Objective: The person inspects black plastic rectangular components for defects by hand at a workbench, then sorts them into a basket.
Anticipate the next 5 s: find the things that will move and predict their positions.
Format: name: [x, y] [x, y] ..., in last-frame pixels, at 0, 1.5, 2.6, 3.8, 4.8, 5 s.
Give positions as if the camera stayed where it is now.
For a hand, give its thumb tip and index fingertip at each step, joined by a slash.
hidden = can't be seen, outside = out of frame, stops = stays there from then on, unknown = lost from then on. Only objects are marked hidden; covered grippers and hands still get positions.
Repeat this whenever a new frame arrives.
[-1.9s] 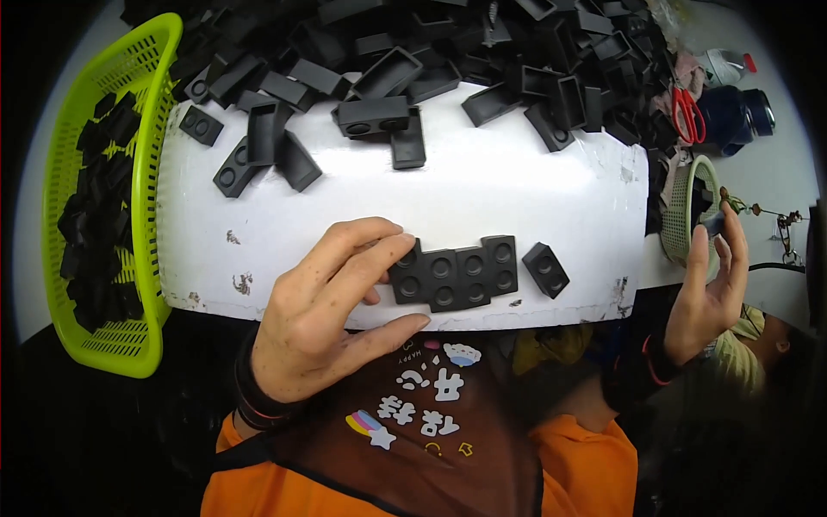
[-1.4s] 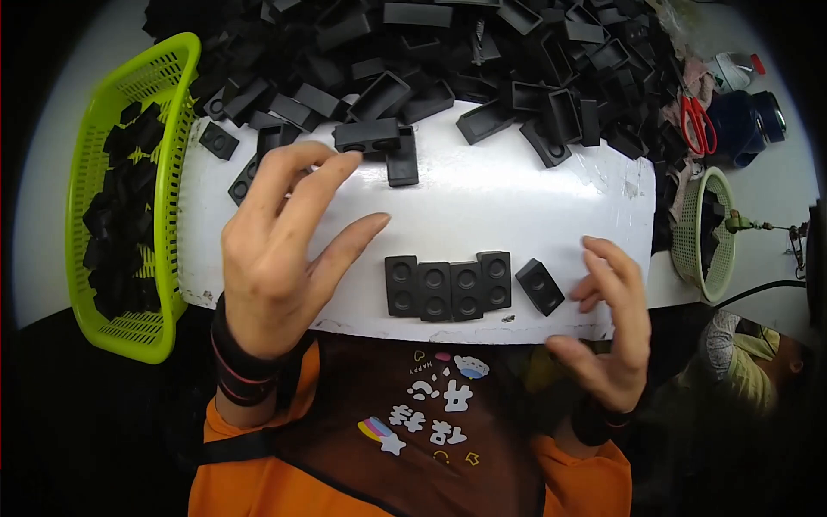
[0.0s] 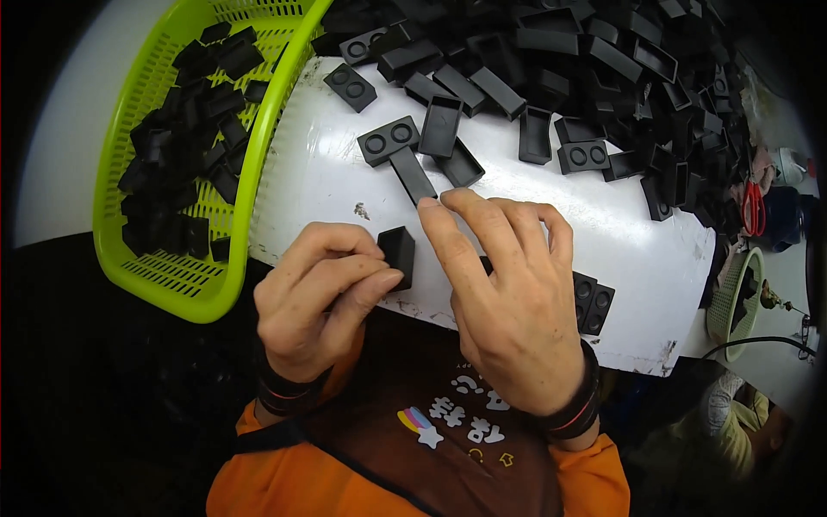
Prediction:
first row of black plastic components: [569, 297] [540, 295] [536, 340] [516, 300] [544, 338] [543, 304]
left hand: [392, 274]/[382, 261] [460, 354]/[469, 191] [483, 368]/[499, 332] [490, 315]/[536, 253] [517, 328]/[514, 309] [536, 253]/[514, 252]
right hand: [472, 272]/[438, 204] [566, 356]/[618, 279] [577, 380]/[595, 347] [584, 336]/[618, 281] [568, 346]/[577, 325] [581, 272]/[586, 267]

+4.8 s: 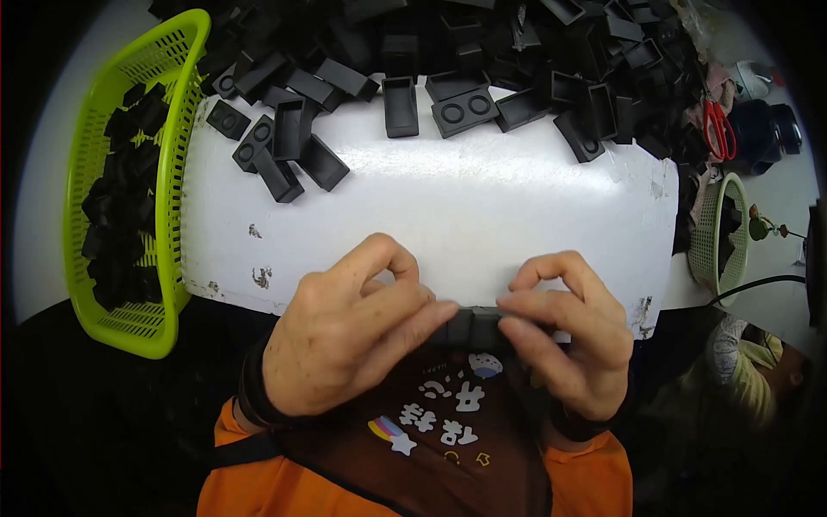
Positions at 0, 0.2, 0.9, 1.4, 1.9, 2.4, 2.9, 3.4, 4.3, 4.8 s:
first row of black plastic components: [470, 326] [465, 288] [464, 266] [401, 276] hidden hidden hidden hidden hidden hidden
left hand: [436, 319]/[426, 300] [444, 235]/[419, 239] [417, 251]/[401, 224] [437, 320]/[423, 200] [334, 209]/[337, 168] [422, 259]/[424, 248] [385, 149]/[417, 109] [380, 259]/[405, 240] [349, 297]/[317, 287] [383, 316]/[353, 228]
right hand: [501, 330]/[506, 306] [508, 245]/[513, 238] [549, 266]/[549, 240] [578, 312]/[575, 274] [484, 148]/[468, 113] [500, 258]/[513, 247] [522, 151]/[504, 108] [536, 261]/[538, 237] [471, 124]/[456, 99] [573, 279]/[594, 248]

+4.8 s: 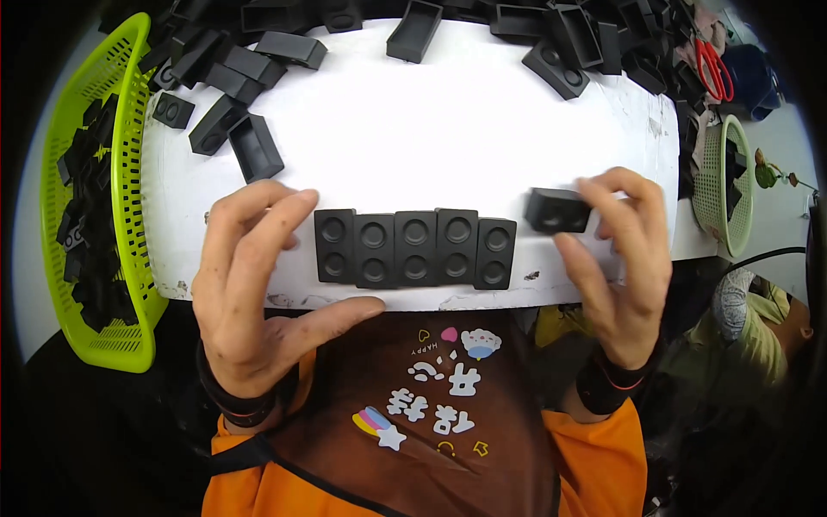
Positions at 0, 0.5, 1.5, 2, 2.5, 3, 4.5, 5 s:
second row of black plastic components: [415, 248] [415, 248] [415, 248] [395, 245] [418, 248] [438, 332] [388, 259] [364, 248]
black plastic component: [495, 253] [495, 253] [609, 255] hidden hidden hidden hidden hidden
left hand: [355, 293]/[302, 197] [262, 185]/[240, 162] [267, 257]/[248, 202] [304, 263]/[290, 197] [340, 287]/[314, 178] [387, 364]/[359, 291] [360, 296]/[383, 205] [336, 320]/[331, 173]
right hand: [572, 231]/[594, 193] [527, 283]/[562, 227] [586, 281]/[663, 219] [734, 208]/[754, 195] [467, 293]/[485, 202] [478, 361]/[494, 300] [517, 286]/[494, 194] [466, 307]/[473, 180]

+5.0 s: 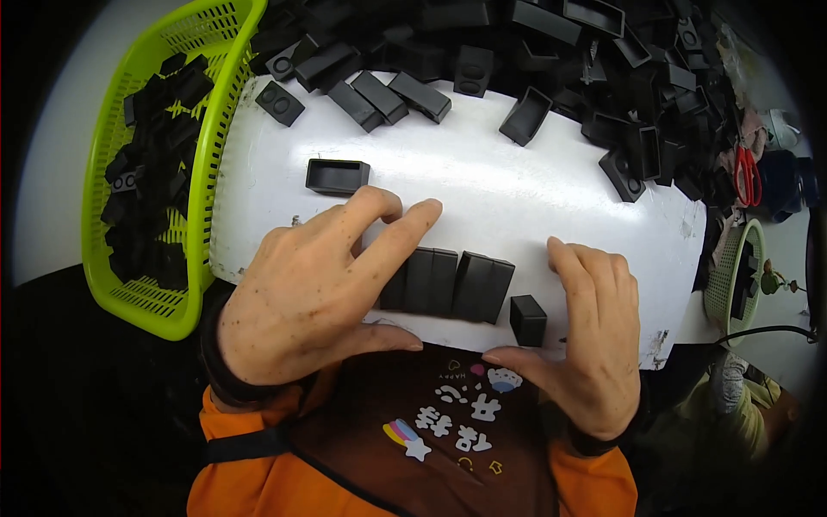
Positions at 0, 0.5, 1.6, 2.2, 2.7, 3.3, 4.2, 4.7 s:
second row of black plastic components: [442, 284] [476, 287] [503, 299] [497, 310] [503, 277] [513, 273] [513, 273] [182, 196]
left hand: [394, 339]/[433, 214] [445, 319]/[492, 246] [480, 241]/[448, 244] [441, 313]/[433, 287] [448, 309]/[441, 270] [459, 256]/[429, 210] [475, 337]/[476, 156] [245, 214]/[154, 113]
right hand: [507, 351]/[545, 251] [542, 311]/[578, 272] [546, 270]/[557, 263] [543, 333]/[568, 318] [553, 314]/[575, 277] [609, 302]/[609, 267] [622, 312]/[623, 282] [622, 324]/[620, 299]

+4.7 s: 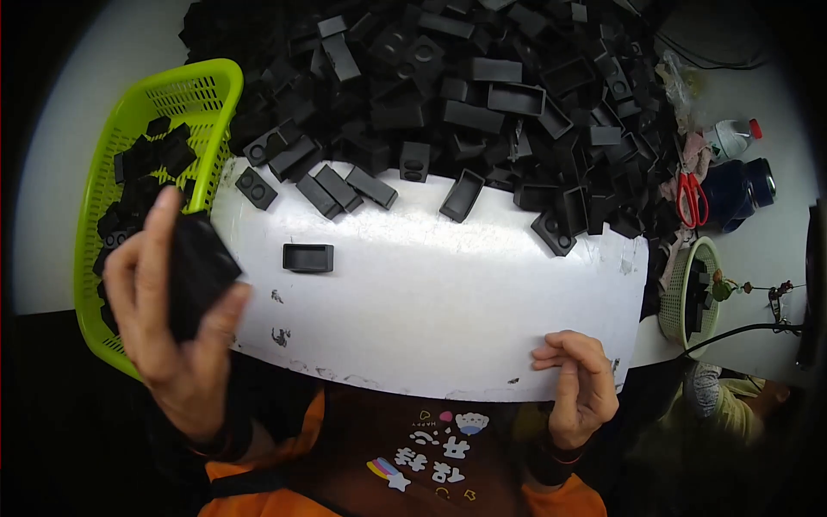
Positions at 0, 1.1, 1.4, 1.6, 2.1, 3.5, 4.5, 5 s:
third row of black plastic components: hidden hidden [407, 296] [409, 306] [417, 312] [368, 338] [460, 357] [452, 358]
black plastic component: hidden [545, 323] [507, 332] [548, 332] [592, 343] [551, 363] [707, 307] hidden
left hand: [247, 286]/[169, 194] [398, 282]/[401, 274] [405, 328]/[413, 315] [400, 339]/[409, 329] [420, 348]/[434, 323] [373, 365]/[384, 325] [428, 392]/[430, 320] [400, 327]/[387, 234]
right hand: [570, 359]/[563, 339] [503, 340]/[554, 297] [488, 349]/[509, 306] [527, 351]/[560, 317] [571, 355]/[607, 333] [568, 353]/[565, 341] [704, 311]/[708, 318] [462, 393]/[496, 328]

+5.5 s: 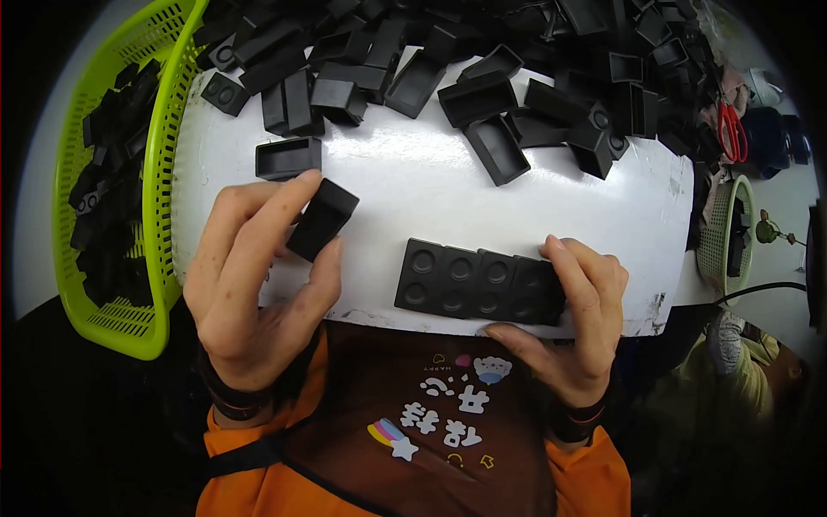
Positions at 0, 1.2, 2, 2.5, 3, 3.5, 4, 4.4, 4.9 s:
third row of black plastic components: [478, 283] [463, 336] [493, 252] [450, 292] [465, 282] [483, 285] [479, 284] [471, 305] [490, 233]
left hand: [321, 243]/[312, 177] [411, 378]/[408, 330] [415, 313]/[399, 227] [411, 310]/[426, 231] [419, 343]/[433, 211] [442, 328]/[462, 235] [446, 225]/[425, 218] [426, 363]/[418, 327] [511, 312]/[482, 176]
right hand: [490, 328]/[545, 240] [523, 384]/[540, 337] [536, 318]/[582, 243] [517, 310]/[538, 242] [495, 347]/[520, 244] [503, 323]/[531, 248] [520, 254]/[523, 240] [505, 345]/[536, 306] [574, 268]/[567, 217]

